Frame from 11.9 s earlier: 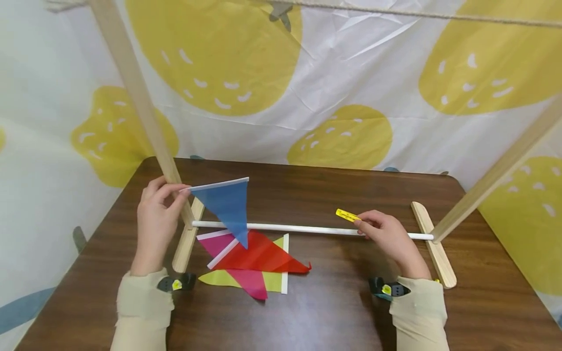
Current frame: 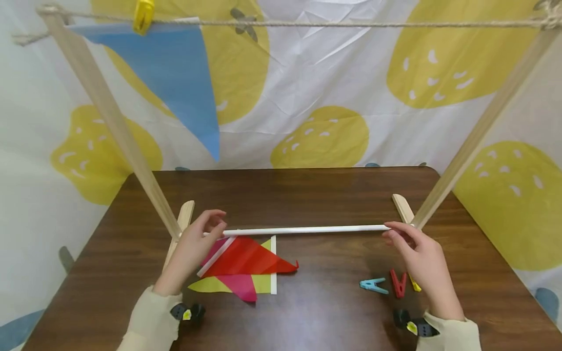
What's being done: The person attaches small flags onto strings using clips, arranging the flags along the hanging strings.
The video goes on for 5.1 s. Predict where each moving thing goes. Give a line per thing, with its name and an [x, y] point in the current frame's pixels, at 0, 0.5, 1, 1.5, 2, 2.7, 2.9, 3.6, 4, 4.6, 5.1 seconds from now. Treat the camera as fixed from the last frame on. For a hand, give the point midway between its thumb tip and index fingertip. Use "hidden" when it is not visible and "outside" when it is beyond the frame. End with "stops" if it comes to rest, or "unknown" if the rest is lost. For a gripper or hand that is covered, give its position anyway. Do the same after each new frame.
red clip: [399, 285] [399, 285] [399, 285] [399, 285] [399, 285] [386, 276] [383, 275] [380, 268] [381, 268] [380, 266] [384, 261]
left hand: [233, 218] [225, 223] [220, 228] [213, 230] [220, 238] [224, 244] [224, 245] [228, 245] [226, 247] [227, 252] [226, 253]
right hand: [382, 226] [393, 234] [392, 241] [379, 251] [378, 251] [378, 256] [375, 258] [377, 254] [378, 251] stops

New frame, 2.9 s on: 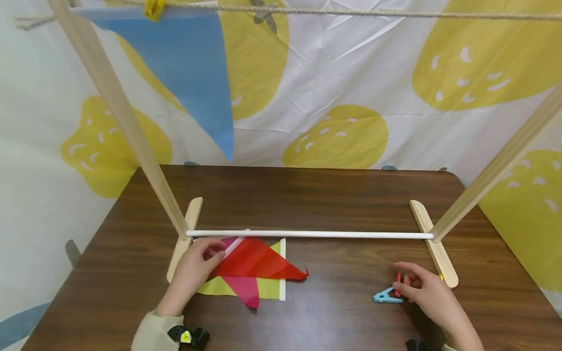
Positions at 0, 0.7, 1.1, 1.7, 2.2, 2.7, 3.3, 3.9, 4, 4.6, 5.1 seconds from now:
pink triangular flag: [241, 282] [245, 280] [246, 281] [246, 283] [246, 283] [245, 297] [241, 293] stops
red clip: [399, 287] [395, 280] [396, 279] [396, 277] [400, 272] [399, 272] [399, 274] [396, 276] [391, 271] [395, 262] [403, 252]
right hand: [389, 268] [392, 263] [393, 261] [393, 262] [396, 261] [395, 259] [395, 261] [394, 268] [393, 268] [397, 263] [406, 254]

